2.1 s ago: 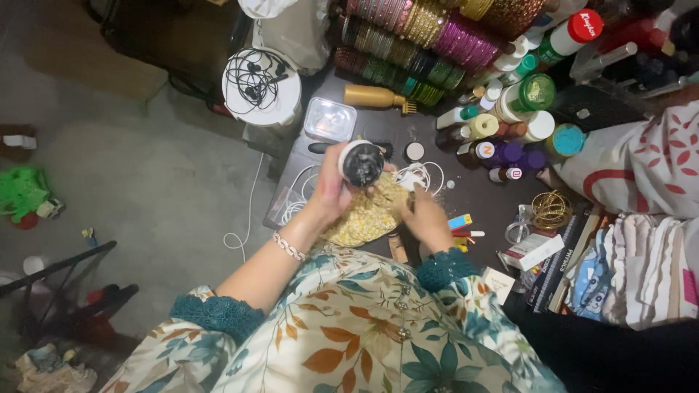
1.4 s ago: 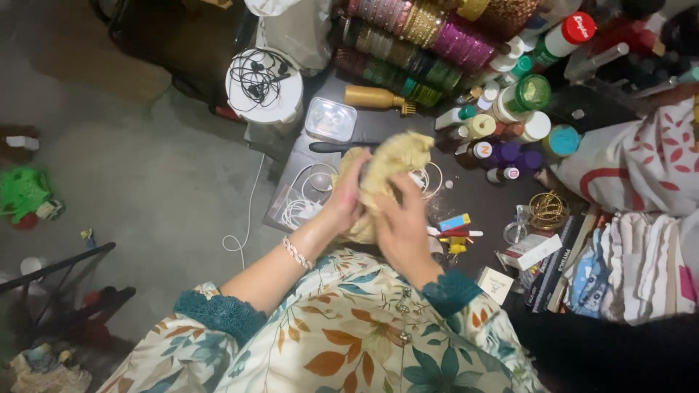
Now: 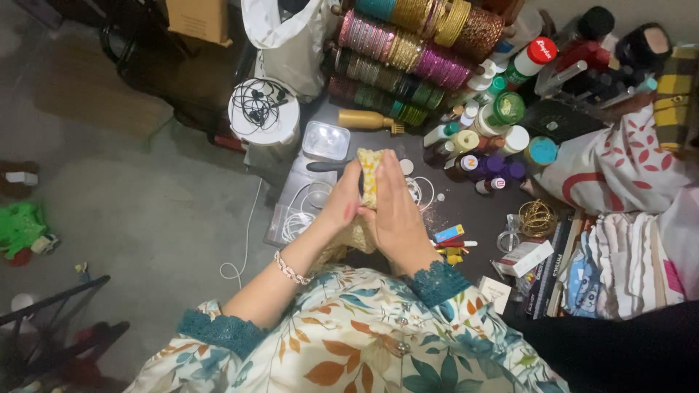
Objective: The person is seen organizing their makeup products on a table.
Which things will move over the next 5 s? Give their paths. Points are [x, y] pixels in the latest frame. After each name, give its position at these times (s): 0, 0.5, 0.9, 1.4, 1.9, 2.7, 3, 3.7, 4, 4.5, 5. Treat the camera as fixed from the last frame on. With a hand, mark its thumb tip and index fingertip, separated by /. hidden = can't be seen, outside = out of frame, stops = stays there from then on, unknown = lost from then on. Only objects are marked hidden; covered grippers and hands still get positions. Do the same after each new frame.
white jar with black lid: hidden [351, 152] [365, 168] [376, 174] [385, 179] [502, 139] [550, 85] [516, 78] [548, 34] [539, 41] [516, 55]
yellow floral cloth: [368, 191] [367, 178] [375, 223] [391, 204] [389, 225] [445, 186] stops
clear jar with blue label: hidden [524, 25] [524, 25] [524, 25] [524, 25] [524, 25] [524, 25] [520, 34] [543, 20] [535, 23] outside
left hand: [370, 176]/[371, 157] [331, 154]/[344, 137] [342, 138]/[390, 151] [386, 194]/[384, 156] [379, 170]/[387, 164] [475, 147]/[472, 142] [535, 104]/[527, 94] [521, 89]/[513, 93] [553, 47]/[547, 49] [549, 52]/[545, 56] [528, 63]/[526, 69]
right hand: [362, 209]/[380, 165] [365, 222]/[358, 198] [404, 208]/[399, 183] [374, 217]/[374, 178] [405, 197]/[411, 162] [497, 160]/[527, 114] [554, 110]/[586, 55] [522, 51]/[544, 12] [582, 3]/outside [553, 14]/outside outside

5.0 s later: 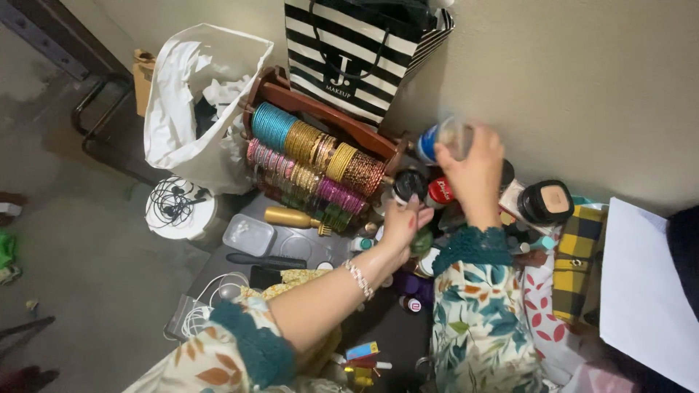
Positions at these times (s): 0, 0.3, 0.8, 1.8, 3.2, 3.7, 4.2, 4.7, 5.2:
white jar with black lid: [408, 186] [410, 170] hidden hidden hidden hidden hidden hidden hidden
clear jar with blue label: [443, 142] [453, 142] [427, 158] [426, 155] [433, 156] stops
left hand: [416, 196]/[420, 197] [413, 169]/[425, 182] [419, 195]/[426, 200] [419, 197]/[415, 178] [426, 384]/[430, 360] outside outside outside outside
right hand: [439, 147]/[468, 124] [447, 150]/[479, 127] [419, 165]/[446, 141] [424, 164]/[439, 137] [472, 259]/[478, 250] [532, 266]/[526, 260] [518, 261]/[512, 258] [392, 297]/[396, 292] [355, 303]/[363, 301]

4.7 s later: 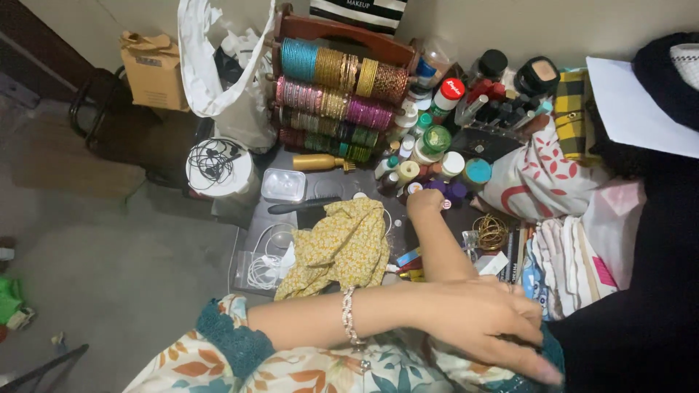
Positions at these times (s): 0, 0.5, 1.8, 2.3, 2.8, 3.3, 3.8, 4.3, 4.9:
yellow floral cloth: [339, 246] [339, 246] [351, 235] [320, 271] [318, 323] [315, 341] [317, 354] [309, 361] [313, 369]
round black eyeshadow trio compact: hidden [410, 286] [410, 286] [410, 286] [410, 286] [410, 286] [410, 286] [396, 290] [404, 290]
left hand: [530, 376]/[524, 354] outside [352, 215]/[358, 204] [309, 246]/[325, 240] [313, 313]/[322, 317] [313, 325]/[321, 335] [310, 340]/[313, 362] [340, 344]/[340, 349] [358, 333]/[361, 342]
right hand: [420, 209]/[422, 205] [392, 216]/[397, 215] [467, 284]/[464, 281] [442, 272]/[435, 271] [408, 286]/[402, 288] [351, 310]/[345, 296] [365, 300]/[359, 292] [400, 296]/[408, 292] [400, 281]/[396, 276]

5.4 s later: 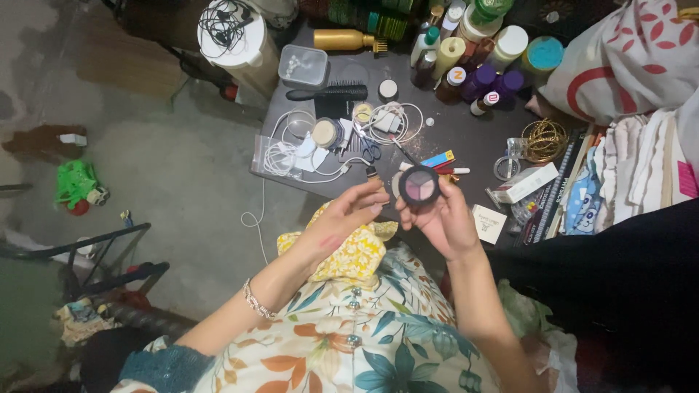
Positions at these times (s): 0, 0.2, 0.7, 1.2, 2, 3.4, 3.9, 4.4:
round black eyeshadow trio compact: [418, 187] [418, 198] [427, 205] [442, 224] [429, 242] [312, 177] [318, 165] [307, 163]
left hand: [377, 206]/[383, 182] [391, 211]/[400, 185] [403, 208]/[409, 197] [415, 194]/[441, 212] [416, 217]/[424, 204] [311, 159]/[384, 164] [313, 153]/[380, 146] [304, 153]/[368, 144]
right hand: [444, 178]/[408, 187] [444, 189]/[406, 198] [414, 221]/[436, 176] [432, 237]/[442, 192] [430, 252]/[434, 208] [412, 146]/[407, 127] [412, 141]/[412, 115] [404, 148]/[403, 125]

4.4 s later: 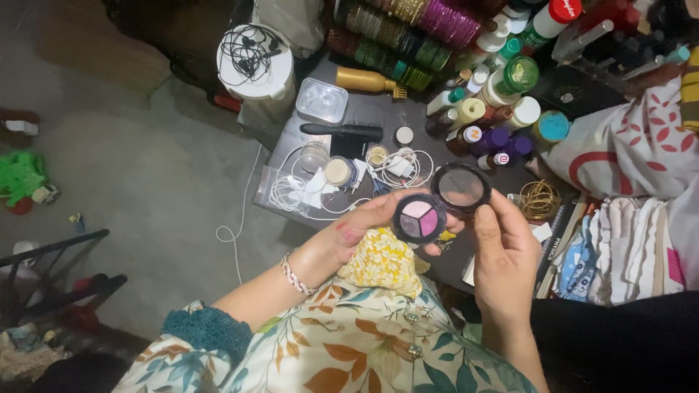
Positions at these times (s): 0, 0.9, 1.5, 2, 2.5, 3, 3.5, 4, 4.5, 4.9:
round black eyeshadow trio compact: [419, 218] [418, 194] [402, 223] [397, 219] [390, 209] [378, 204] [379, 203] [395, 223] stops
white charger with coiled cable: [403, 168] [403, 168] [403, 168] [390, 168] [400, 182] [390, 179] stops
small beige cream pot with black-rimmed lid: [404, 135] [404, 135] [404, 135] [404, 135] [404, 135] [394, 137] [409, 161] [417, 194] [415, 200] [414, 203]
left hand: [395, 201]/[440, 196] [390, 177]/[419, 179] [397, 220]/[410, 222] [395, 217]/[406, 220] [391, 209]/[402, 207] [378, 203]/[387, 197] [375, 179]/[387, 199] [392, 187]/[413, 184] [409, 183]/[427, 200] [406, 178]/[423, 199]
right hand: [483, 209]/[476, 185] [435, 223]/[427, 199] [397, 242]/[415, 212] [404, 177]/[403, 154] [417, 175]/[414, 172] [395, 152]/[389, 125] [421, 165]/[419, 141] [421, 217]/[429, 176] [414, 226]/[423, 185] [430, 232]/[418, 195]

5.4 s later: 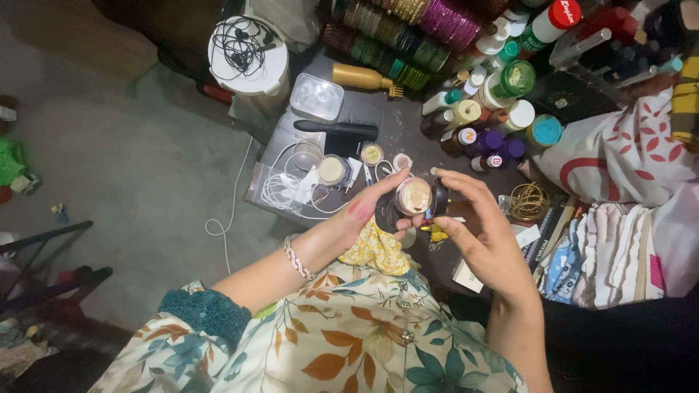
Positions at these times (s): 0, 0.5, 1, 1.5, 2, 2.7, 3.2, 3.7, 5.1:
round black eyeshadow trio compact: [387, 213] [387, 214] [383, 211] [385, 210] [392, 218] [373, 220] [361, 221] [337, 213] [379, 226]
small beige cream pot with black-rimmed lid: [413, 196] [413, 197] [410, 195] [413, 193] [416, 198] [411, 207] [377, 191] [350, 187] [406, 216]
small clear pot of shimmer powder: [371, 154] [371, 154] [371, 154] [371, 154] [371, 154] [371, 154] [371, 154] [360, 152] [422, 200]
left hand: [402, 168]/[421, 198] [400, 170]/[429, 194] [389, 171]/[432, 190] [361, 196]/[429, 185] [407, 177]/[425, 195] [411, 213]/[413, 198] [371, 185]/[381, 195] [343, 186]/[352, 180] [352, 214]/[395, 215]
right hand: [438, 222]/[440, 182] [465, 244]/[421, 192] [482, 229]/[461, 190] [481, 227]/[468, 181] [420, 220]/[426, 181] [427, 193]/[428, 215] [381, 210]/[376, 178] [360, 160]/[369, 144] [423, 228]/[427, 179]

